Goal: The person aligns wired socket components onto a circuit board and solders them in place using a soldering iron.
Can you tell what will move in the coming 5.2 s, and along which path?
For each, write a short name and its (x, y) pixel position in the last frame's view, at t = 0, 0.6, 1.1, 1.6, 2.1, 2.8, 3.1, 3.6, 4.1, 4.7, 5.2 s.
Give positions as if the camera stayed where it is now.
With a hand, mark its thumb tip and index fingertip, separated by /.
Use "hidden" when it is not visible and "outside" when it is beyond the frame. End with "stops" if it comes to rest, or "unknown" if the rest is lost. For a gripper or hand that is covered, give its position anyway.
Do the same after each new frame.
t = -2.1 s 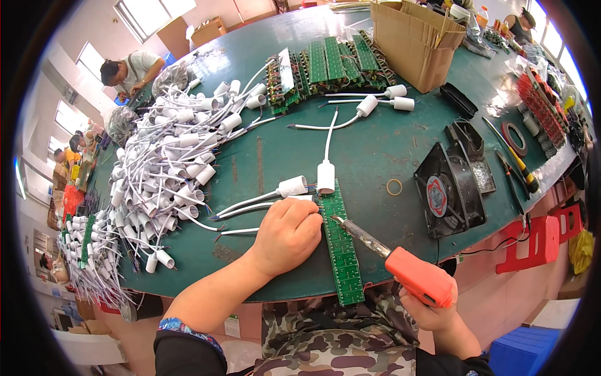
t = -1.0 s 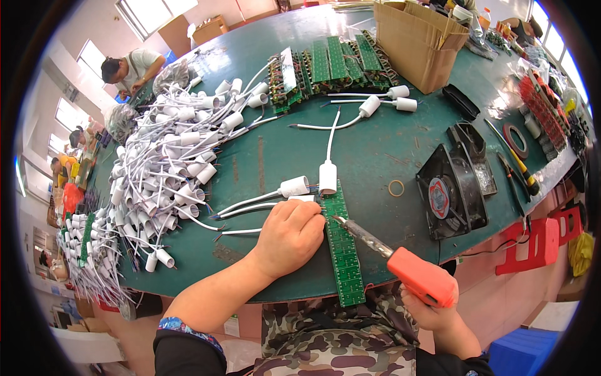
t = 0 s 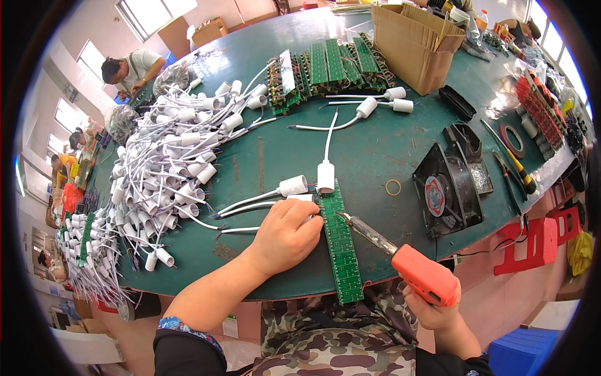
orange soldering gun: (419, 271) (408, 272) (405, 272) (418, 274) (421, 274) (442, 280) (465, 276) (482, 273) (467, 274) (439, 257) (402, 269)
white wired lamp socket: (244, 229) (246, 229) (247, 229) (247, 229) (247, 230) (306, 224) (324, 177) (339, 204) stops
white wired lamp socket: (165, 257) (165, 257) (165, 257) (165, 257) (165, 257) (165, 257) (165, 257) (165, 257) (169, 258) (336, 267) (364, 287)
left hand: (314, 228)/(318, 222) (315, 231)/(318, 224) (314, 231)/(318, 225) (316, 231)/(317, 225) (316, 230)/(318, 224) (293, 237)/(302, 215) (315, 220)/(320, 209) (269, 247)/(277, 233) (168, 263)/(172, 248) (332, 276)/(332, 262) (358, 291)/(369, 283)
right hand: (401, 297)/(417, 263) (393, 298)/(402, 268) (392, 297)/(401, 265) (400, 302)/(414, 270) (402, 302)/(420, 268) (418, 308)/(431, 280) (442, 304)/(447, 277) (464, 297)/(481, 259) (445, 303)/(460, 262) (390, 298)/(417, 249) (375, 286)/(402, 250)

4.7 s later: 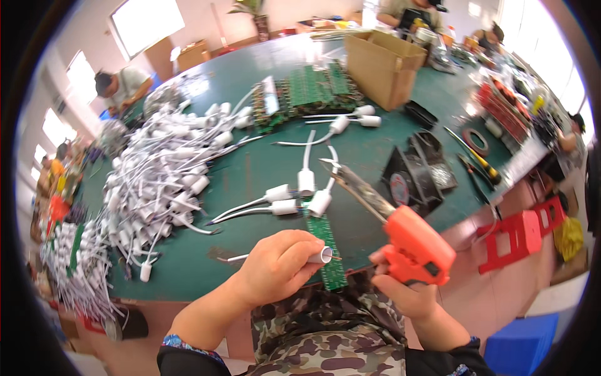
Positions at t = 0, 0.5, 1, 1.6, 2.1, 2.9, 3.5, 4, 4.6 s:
orange soldering gun: (411, 240) (380, 253) (398, 255) (420, 261) (419, 257) (399, 269) (393, 269) (391, 269) (401, 269)
white wired lamp socket: (321, 255) (348, 272) (308, 256) (284, 242) (289, 226) (295, 228) hidden hidden (296, 228)
left hand: (319, 265)/(318, 248) (343, 278)/(351, 265) (305, 263)/(317, 247) (298, 244)/(297, 236) (297, 235)/(300, 229) (301, 237)/(304, 230) unknown
right hand: (373, 281)/(391, 235) (358, 273)/(377, 234) (362, 287)/(369, 278) (391, 294)/(391, 271) (400, 294)/(395, 263) (388, 295)/(386, 276) (384, 293)/(381, 275) (381, 298)/(381, 281) (388, 296)/(386, 276)

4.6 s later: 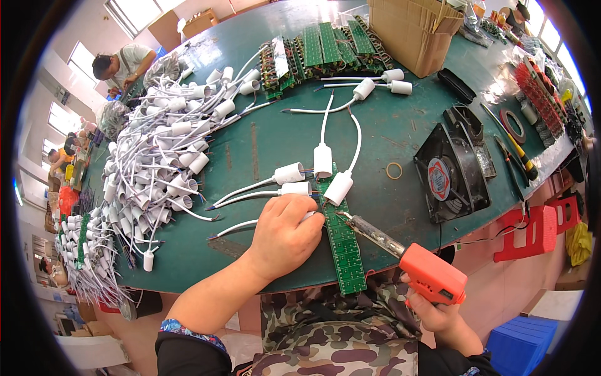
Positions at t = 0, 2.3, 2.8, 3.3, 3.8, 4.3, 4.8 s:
orange soldering gun: (426, 270) (412, 272) (411, 271) (419, 272) stops
white wired lamp socket: (308, 216) (307, 214) (285, 219) (262, 224) (239, 228) (237, 232) (242, 233)

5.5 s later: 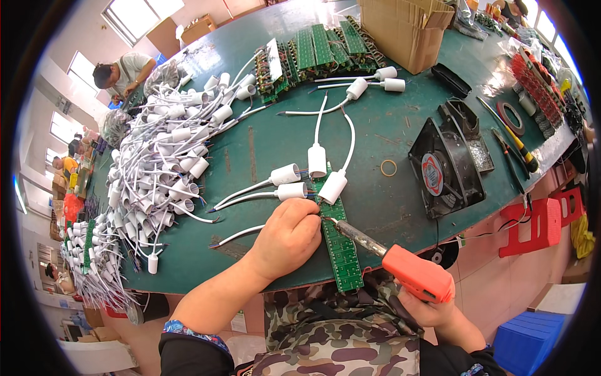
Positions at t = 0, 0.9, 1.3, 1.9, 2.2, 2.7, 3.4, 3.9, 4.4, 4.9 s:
orange soldering gun: (410, 270) (407, 273) (407, 274) (422, 272) (425, 272) (434, 271) (466, 254) (458, 256) (459, 262) (443, 279)
white wired lamp socket: (242, 232) (243, 231) (243, 230) (268, 228) (281, 227) (304, 224) (302, 209) stops
white wired lamp socket: (153, 264) (153, 264) (153, 264) (153, 264) (153, 264) (153, 264) (153, 264) (158, 261) (124, 248) (292, 236)
right hand: (397, 297)/(402, 271) (397, 298)/(403, 267) (396, 298)/(404, 266) (405, 298)/(410, 274) (406, 299)/(411, 273) (413, 298)/(418, 279) (444, 276)/(453, 244) (435, 281)/(456, 241) (439, 288)/(449, 257) (419, 306)/(423, 286)

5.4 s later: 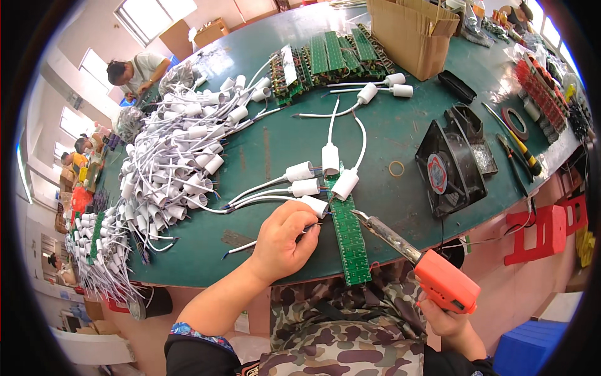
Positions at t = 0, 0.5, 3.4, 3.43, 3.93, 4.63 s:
orange soldering gun: (440, 277) (434, 277) (429, 279) (429, 279) (427, 280) (422, 282)
white wired lamp socket: (302, 232) (317, 224) (251, 245) (251, 245) (318, 227) (254, 237)
left hand: (317, 229)/(313, 222) (324, 234)/(329, 225) stops
right hand: (417, 306)/(421, 295) (415, 303)/(419, 292) (412, 304)/(425, 276) (412, 305)/(425, 276) (410, 305)/(426, 274) (407, 307)/(418, 276)

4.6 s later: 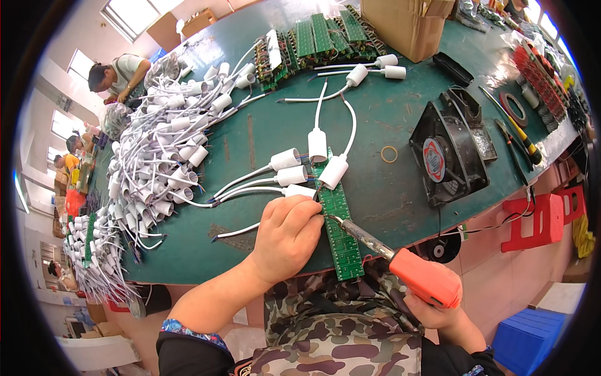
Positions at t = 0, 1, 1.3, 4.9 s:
white wired lamp socket: (239, 231) (239, 232) (240, 231) (338, 197)
left hand: (314, 227)/(320, 219) (316, 226)/(321, 219) (315, 226)/(322, 219) (184, 235)/(175, 222)

